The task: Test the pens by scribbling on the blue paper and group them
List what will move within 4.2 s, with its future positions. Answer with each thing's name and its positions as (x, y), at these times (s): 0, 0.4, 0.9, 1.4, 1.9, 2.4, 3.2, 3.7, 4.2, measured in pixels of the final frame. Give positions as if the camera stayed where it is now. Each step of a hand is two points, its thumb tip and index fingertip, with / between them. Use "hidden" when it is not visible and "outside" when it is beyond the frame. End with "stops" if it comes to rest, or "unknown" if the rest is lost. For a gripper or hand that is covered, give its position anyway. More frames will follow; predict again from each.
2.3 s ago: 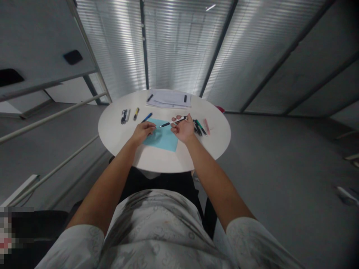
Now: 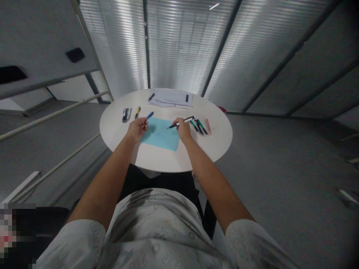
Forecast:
white pen with dark grip: (181, 122) (178, 128) (181, 127) (186, 120) (189, 122) (190, 124) (192, 127) stops
left hand: (146, 120)/(146, 119) (146, 121)/(146, 119) (146, 121)/(146, 120) (146, 121)/(147, 119) (146, 121)/(146, 119) (146, 121)/(147, 119) (145, 118)/(146, 117) (129, 126)/(126, 122) (125, 124)/(126, 121)
right hand: (177, 120)/(174, 124) (173, 121)/(177, 115) (177, 124)/(182, 113) (185, 128)/(182, 117) (192, 126)/(188, 123) (191, 126)/(187, 122) (171, 130)/(166, 131) stops

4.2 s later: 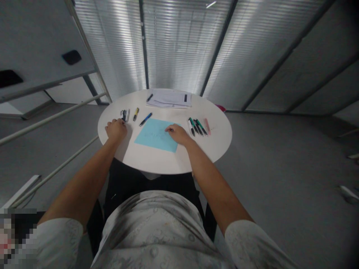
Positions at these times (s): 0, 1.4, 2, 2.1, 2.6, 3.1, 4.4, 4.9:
dark blue pen: (122, 116) (124, 117) (126, 116) (126, 115) (159, 122) (162, 126) stops
left hand: (123, 126)/(124, 123) (122, 123)/(121, 122) (116, 119)/(117, 122) (114, 118)/(116, 121) (144, 116)/(144, 121) (152, 122)/(151, 125) (150, 121)/(148, 123) (149, 121)/(148, 124)
right hand: (170, 131)/(165, 132) (170, 131)/(165, 132) (170, 131)/(165, 132) (170, 131)/(165, 131) (174, 122)/(170, 119) (171, 123)/(169, 126) (172, 119)/(171, 123) (173, 120)/(172, 122)

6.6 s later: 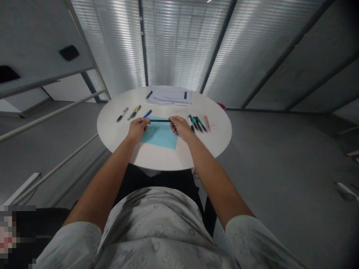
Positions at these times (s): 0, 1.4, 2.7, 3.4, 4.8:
dark blue pen: (162, 121) (162, 120) (167, 116) (169, 121) (165, 124)
left hand: (151, 119)/(149, 123) (149, 117)/(146, 123) (146, 117)/(144, 120) (151, 124)/(152, 123) (158, 127)/(155, 127)
right hand: (169, 117)/(170, 120) (167, 120)/(169, 119) (176, 118)/(175, 116) (174, 122)/(173, 120) (163, 127)/(161, 128)

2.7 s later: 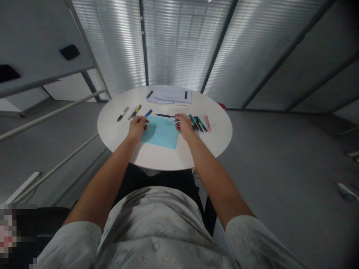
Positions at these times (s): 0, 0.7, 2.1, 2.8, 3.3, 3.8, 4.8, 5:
dark blue pen: (168, 116) (170, 121) (165, 123) (166, 123) (167, 123) (167, 120) (167, 120) (171, 117)
left hand: (147, 116)/(144, 120) (151, 124)/(152, 123) (158, 126)/(155, 127) (155, 130)/(155, 129) (151, 126)/(153, 124) unknown
right hand: (176, 118)/(175, 116) (174, 121)/(173, 119) (163, 127)/(161, 128) (161, 129)/(161, 129) (170, 123)/(169, 122) (171, 123)/(169, 122) (169, 119)/(172, 114) (175, 115)/(178, 111)

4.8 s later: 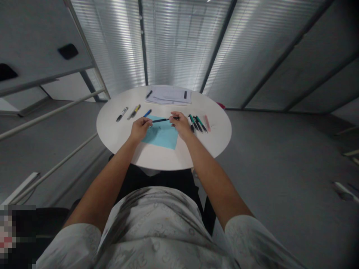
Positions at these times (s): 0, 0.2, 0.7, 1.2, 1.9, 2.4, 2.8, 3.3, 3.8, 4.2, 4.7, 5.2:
dark blue pen: (166, 120) (170, 117) (181, 117) (178, 117) (175, 121) (171, 123) (171, 123) (171, 123) (170, 121) (172, 121) stops
thin pen refill: hidden (154, 121) (147, 120) (150, 124) (151, 125) (155, 132) (155, 132) (155, 132) (155, 132) (156, 130) stops
left hand: (152, 121)/(151, 123) (150, 122)/(150, 123) (144, 120)/(145, 122) (148, 127)/(149, 125) (145, 129)/(149, 125) (139, 121)/(139, 120) (138, 122)/(139, 121) (150, 126)/(151, 123) (149, 128)/(152, 127) (156, 130)/(155, 129) stops
right hand: (169, 119)/(171, 114) (174, 115)/(178, 111) (186, 112)/(187, 110) (180, 112)/(181, 107) (177, 125)/(173, 124) (182, 121)/(178, 121) (180, 122)/(177, 123) (178, 122)/(175, 122) (167, 125)/(165, 124) (171, 124)/(171, 124) (172, 123)/(173, 123) (177, 124)/(175, 122)

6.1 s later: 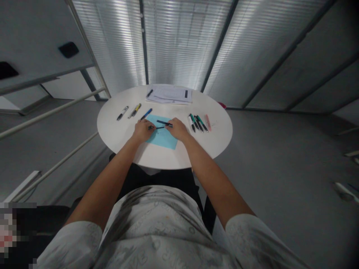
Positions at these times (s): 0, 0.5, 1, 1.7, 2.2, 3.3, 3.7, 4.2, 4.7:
thin pen refill: (159, 128) (159, 121) (153, 121) (144, 115) (144, 115) (144, 115) (144, 115) (145, 115) (155, 114)
left hand: (154, 128)/(155, 128) (152, 124)/(152, 121) (155, 122)/(153, 126) (148, 116)/(146, 120) (146, 114)/(145, 119) (147, 115)/(144, 120) (148, 114)/(145, 120) (149, 115)/(146, 120) (156, 123)/(155, 123)
right hand: (166, 126)/(166, 125) (167, 123)/(167, 124) (160, 124)/(160, 125) (164, 125)/(156, 119) (161, 124)/(156, 120) (162, 124)/(157, 122) (160, 124)/(158, 124) (160, 124)/(159, 126) (162, 120)/(160, 121)

